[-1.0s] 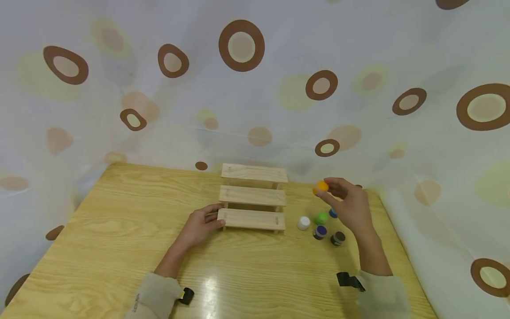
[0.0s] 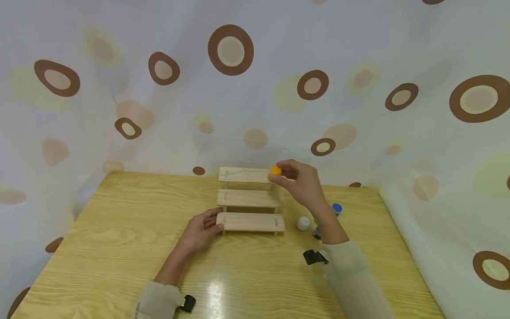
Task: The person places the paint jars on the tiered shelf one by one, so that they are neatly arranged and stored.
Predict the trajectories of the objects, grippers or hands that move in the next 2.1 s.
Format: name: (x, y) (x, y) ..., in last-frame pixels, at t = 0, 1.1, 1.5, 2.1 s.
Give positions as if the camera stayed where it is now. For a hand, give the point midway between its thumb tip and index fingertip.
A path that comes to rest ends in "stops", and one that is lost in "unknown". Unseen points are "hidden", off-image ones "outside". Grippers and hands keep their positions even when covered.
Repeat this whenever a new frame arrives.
orange paint jar: (275, 173) (240, 166) (238, 170) (238, 171)
right hand: (279, 171) (245, 164) (242, 168) (253, 167)

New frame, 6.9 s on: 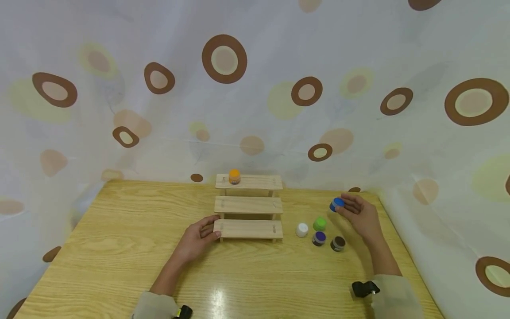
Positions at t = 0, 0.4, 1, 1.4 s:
blue paint jar: (337, 205) (338, 196) (321, 189) (307, 187)
right hand: (340, 199) (342, 190) (326, 184) (312, 181)

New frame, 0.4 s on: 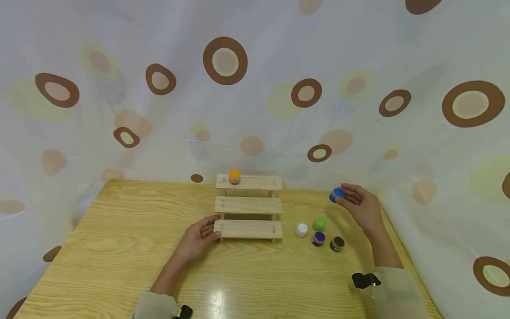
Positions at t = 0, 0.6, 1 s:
blue paint jar: (337, 196) (321, 189) (306, 187)
right hand: (341, 190) (325, 184) (311, 182)

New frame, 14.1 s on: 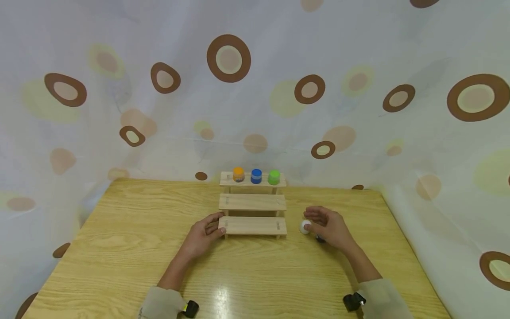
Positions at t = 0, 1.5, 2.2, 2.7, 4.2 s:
white paint jar: (306, 227) (308, 208) (294, 198) (270, 198) (237, 199)
right hand: (309, 215) (308, 203) (295, 193) (273, 193) (238, 196)

